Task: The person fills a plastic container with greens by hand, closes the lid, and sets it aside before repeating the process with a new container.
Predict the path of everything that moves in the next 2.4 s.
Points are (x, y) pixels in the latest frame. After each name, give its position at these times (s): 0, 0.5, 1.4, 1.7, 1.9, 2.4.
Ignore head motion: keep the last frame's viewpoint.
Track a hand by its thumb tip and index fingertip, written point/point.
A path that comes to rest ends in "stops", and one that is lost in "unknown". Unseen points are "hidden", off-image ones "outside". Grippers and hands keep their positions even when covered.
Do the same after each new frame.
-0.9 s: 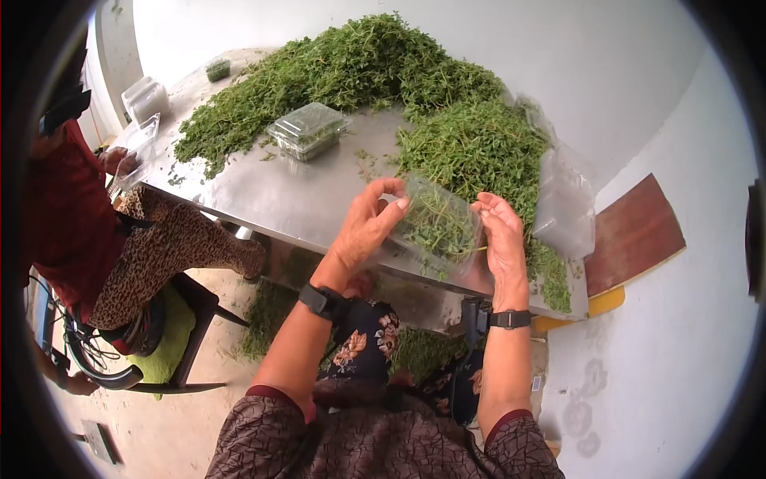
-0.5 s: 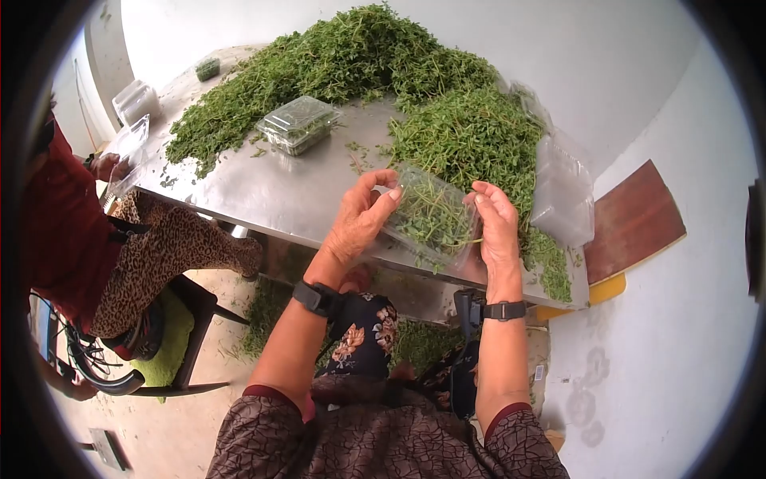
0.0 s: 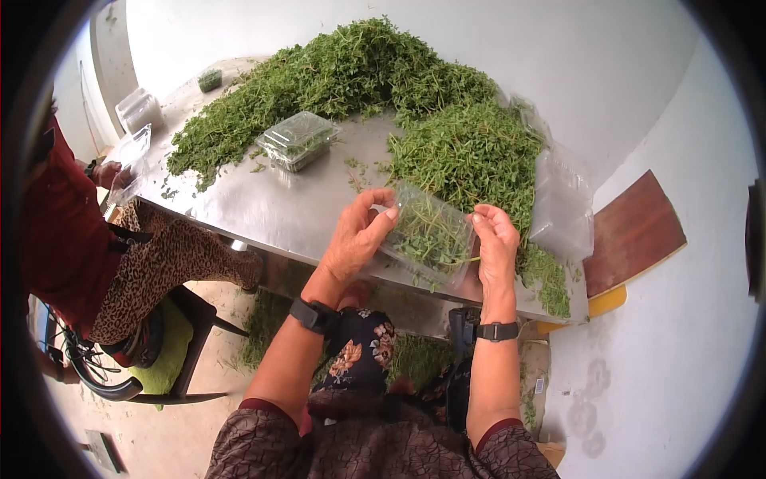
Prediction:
right hand: (474, 214)/(474, 206) (476, 218)/(470, 220) (472, 224)/(464, 221) (472, 222)/(466, 225) (472, 221)/(469, 229) (478, 221)/(469, 220)

